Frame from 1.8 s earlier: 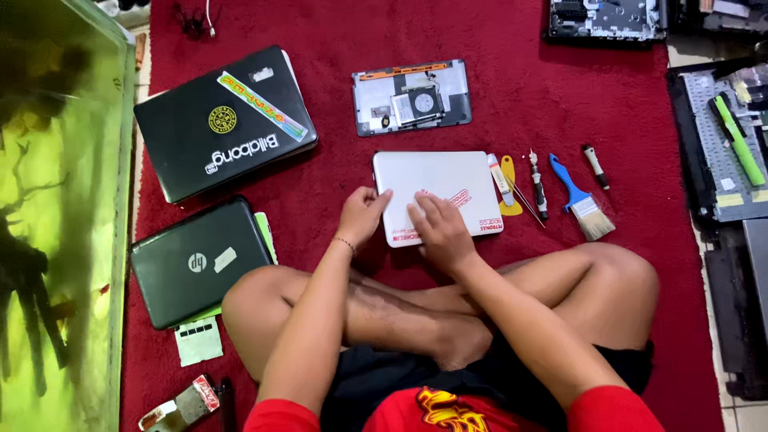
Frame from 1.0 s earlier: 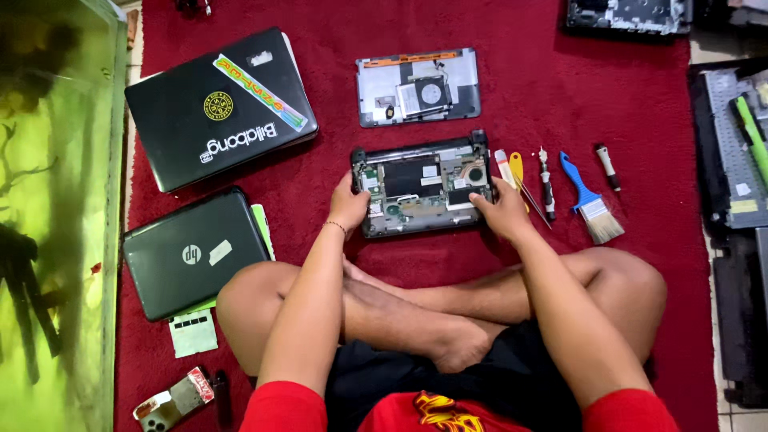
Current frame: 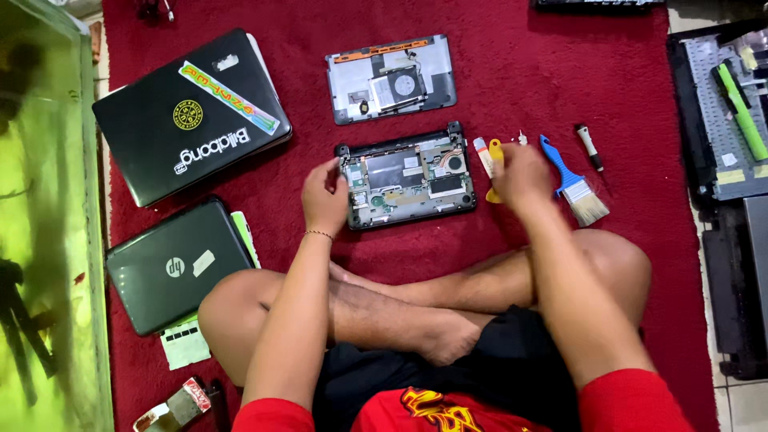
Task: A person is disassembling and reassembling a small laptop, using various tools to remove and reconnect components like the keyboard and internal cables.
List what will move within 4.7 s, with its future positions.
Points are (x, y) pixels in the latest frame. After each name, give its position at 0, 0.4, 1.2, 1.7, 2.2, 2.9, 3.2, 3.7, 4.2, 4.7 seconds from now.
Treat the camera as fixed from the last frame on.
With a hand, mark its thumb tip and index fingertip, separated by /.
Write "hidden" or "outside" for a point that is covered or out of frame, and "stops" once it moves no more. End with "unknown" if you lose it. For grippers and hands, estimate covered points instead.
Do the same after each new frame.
black and silver screwdriver: (523, 142) (508, 158) (398, 177) (414, 181) (392, 193) (400, 217) stops
left hand: (342, 179)/(339, 158) (276, 179)/(278, 170) (318, 182)/(322, 175) (317, 181)/(313, 184) (339, 190)/(338, 182) (377, 201)/(380, 204) stops
right hand: (496, 164)/(501, 152) (526, 165)/(537, 168) (453, 191)/(460, 190) (456, 187)/(464, 187) (465, 183)/(470, 171) (449, 204)/(455, 197) stops

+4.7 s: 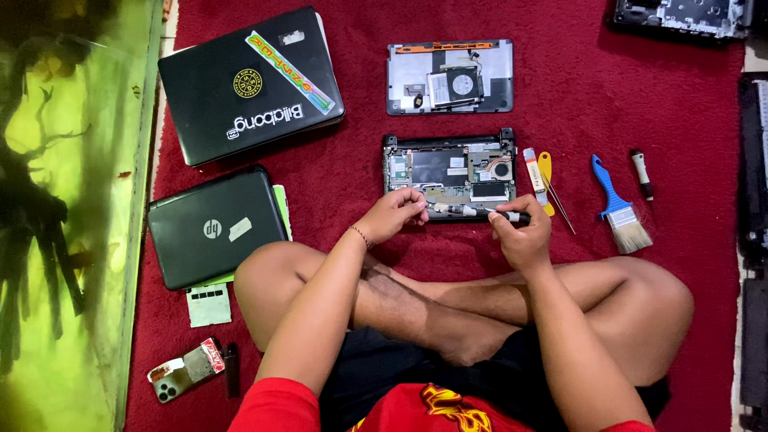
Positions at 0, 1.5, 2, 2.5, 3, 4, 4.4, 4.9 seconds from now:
black and silver screwdriver: (485, 214) (433, 212) (421, 212) (391, 220) (378, 212) hidden hidden hidden
left hand: (424, 204)/(427, 206) (389, 218)/(385, 220) (385, 218)/(381, 218) (379, 222)/(376, 222) (377, 218)/(373, 204) (348, 172)/(351, 163) (362, 175)/(366, 169) (355, 172)/(357, 175)
right hand: (493, 213)/(499, 209) (425, 216)/(431, 207) (411, 214)/(416, 209) (387, 221)/(401, 216) (389, 210)/(394, 208) (389, 214)/(401, 208) stops

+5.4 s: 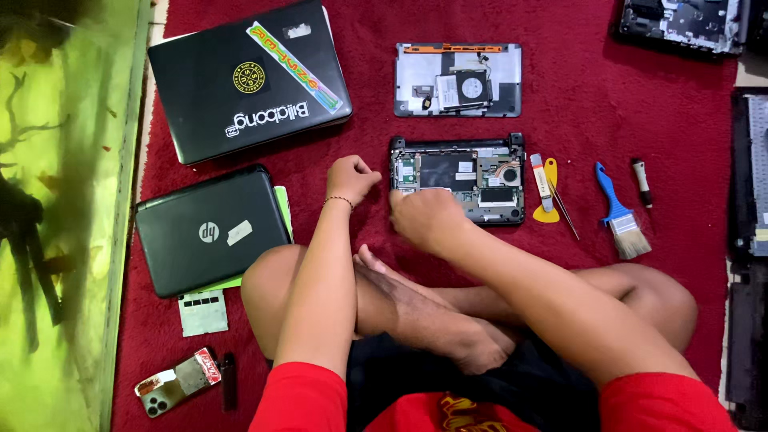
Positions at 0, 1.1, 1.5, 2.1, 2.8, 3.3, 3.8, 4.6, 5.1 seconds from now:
black and silver screwdriver: hidden hidden hidden hidden hidden (423, 216) (482, 198) (479, 199) (480, 205)
left hand: (379, 177)/(372, 175) (387, 169)/(391, 160) (397, 186)/(398, 171) (395, 195)/(403, 180) (396, 199)/(402, 180) (402, 194)/(408, 180) (423, 193)/(424, 175) (423, 198)/(427, 179) (417, 201)/(421, 179)
right hand: (402, 215)/(407, 210) (399, 207)/(408, 207) (399, 221)/(389, 198) (396, 206)/(398, 203) (401, 206)/(397, 211) (429, 226)/(426, 211) (485, 203)/(502, 193) (485, 202)/(497, 189) (488, 209)/(500, 196)

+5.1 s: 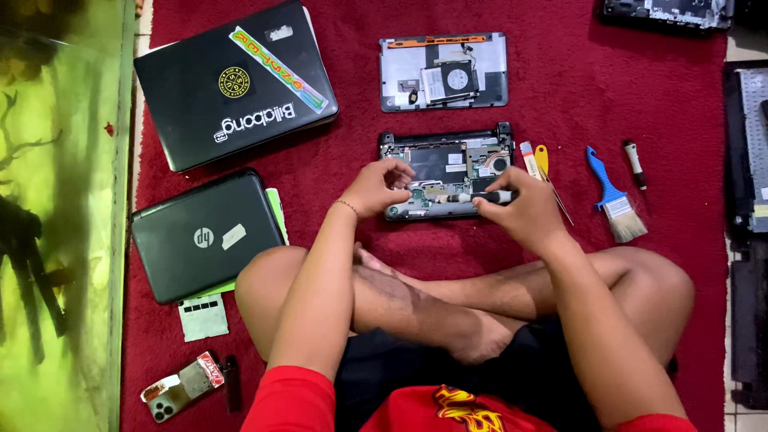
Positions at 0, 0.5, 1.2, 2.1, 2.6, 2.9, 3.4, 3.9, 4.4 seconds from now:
black and silver screwdriver: (470, 198) (456, 207) (437, 209) (425, 203) (429, 207) (430, 206) hidden hidden hidden
left hand: (410, 197)/(413, 175) (409, 217)/(419, 210) (421, 225)/(428, 190) (441, 209)/(439, 181) (438, 216)/(439, 196) (441, 218)/(446, 202) (357, 174)/(360, 167) (364, 177)/(362, 177) (360, 177)/(362, 180)
right hand: (479, 201)/(490, 187) (457, 211)/(469, 201) (442, 212)/(453, 200) (430, 205)/(434, 181) (443, 198)/(452, 195) (444, 199)/(454, 196) (435, 204)/(451, 197) (438, 207)/(446, 198) (434, 211)/(438, 198)

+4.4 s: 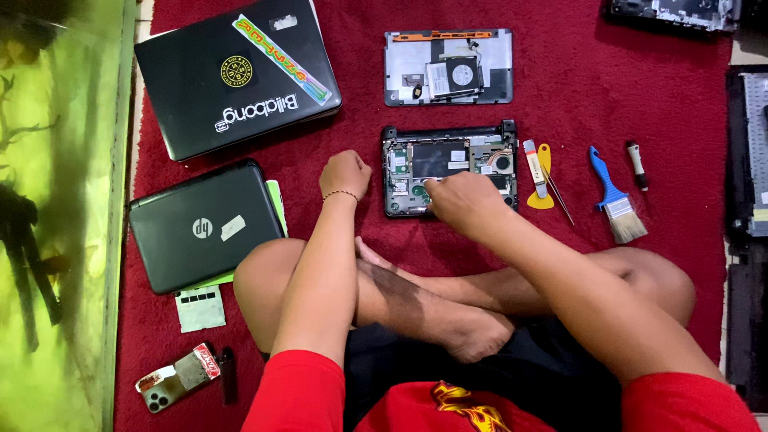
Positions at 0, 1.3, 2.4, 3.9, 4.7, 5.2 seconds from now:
black and silver screwdriver: hidden (489, 188) (494, 190) (495, 197) (479, 194) (475, 195)
left hand: (360, 169)/(362, 172) (428, 178)/(426, 163) (431, 192)/(435, 175) (449, 233)/(462, 206) (476, 194)/(488, 153) (497, 207)/(486, 143)
right hand: (433, 204)/(437, 192) (495, 190)/(514, 182) (498, 195)/(517, 183) (490, 209)/(505, 187) (489, 190)/(500, 186) (488, 192)/(488, 176)

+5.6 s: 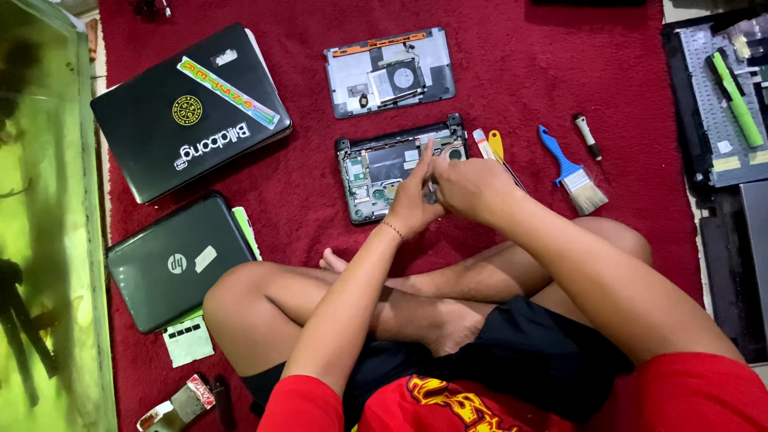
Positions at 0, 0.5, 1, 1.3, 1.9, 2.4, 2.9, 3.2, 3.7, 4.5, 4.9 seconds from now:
black and silver screwdriver: (431, 192) (431, 194) (440, 194) (446, 194) (457, 194) (462, 186) (464, 185) (463, 182) (460, 188) (451, 194) (452, 197)
left hand: (454, 201)/(433, 142) (442, 195)/(432, 145) (430, 216)/(426, 182) (429, 216)/(427, 178) (394, 188)/(390, 162) (325, 182)/(327, 178) (324, 181)/(325, 182) (350, 172)/(348, 167) (394, 192)/(396, 183) (397, 194)/(398, 182) (398, 199)/(401, 186)
right hand: (442, 184)/(446, 176) (436, 192)/(444, 171) (446, 189)/(441, 185) (450, 190)/(444, 194) (464, 201)/(464, 190) (465, 190)/(475, 178) (464, 188)/(474, 178) (463, 185)/(475, 173) (466, 190)/(475, 179) (459, 195)/(466, 184) (459, 197)/(466, 186)

